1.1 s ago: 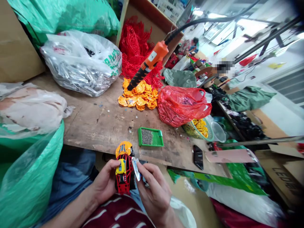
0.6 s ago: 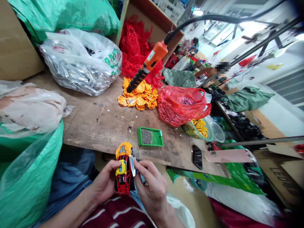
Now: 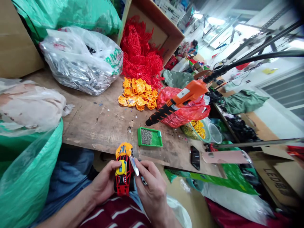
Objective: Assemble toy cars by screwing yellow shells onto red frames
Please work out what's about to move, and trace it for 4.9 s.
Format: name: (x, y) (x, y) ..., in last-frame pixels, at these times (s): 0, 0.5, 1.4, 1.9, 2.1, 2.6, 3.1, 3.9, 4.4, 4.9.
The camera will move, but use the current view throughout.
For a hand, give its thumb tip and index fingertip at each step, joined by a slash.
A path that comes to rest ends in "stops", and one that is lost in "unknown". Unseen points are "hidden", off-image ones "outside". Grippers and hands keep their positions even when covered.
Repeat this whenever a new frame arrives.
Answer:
yellow and red toy car: (124, 168) (123, 169) (124, 169) (124, 169) (124, 169) (123, 170) (123, 168) (125, 174) (123, 168) (124, 159)
silver plastic side trim piece: (134, 167) (128, 169) (131, 167) (133, 167) (132, 168) (131, 167) (130, 167) (132, 176) (128, 175) (124, 169)
left hand: (122, 163)/(129, 163) (121, 164)/(126, 164) (122, 164)/(128, 165) (125, 165)/(129, 164) (125, 166)/(127, 165) (123, 165)/(128, 165) (124, 164)/(127, 164) (124, 168)/(130, 168) (121, 160)/(126, 163) (130, 167)/(127, 159)
right hand: (140, 172)/(133, 160) (137, 180)/(128, 161) (133, 177)/(131, 166) (133, 177)/(129, 165) (131, 179)/(129, 163) (130, 176)/(133, 160) (133, 175)/(130, 167) (130, 174)/(127, 164) (129, 167)/(127, 162) (124, 161)/(126, 157)

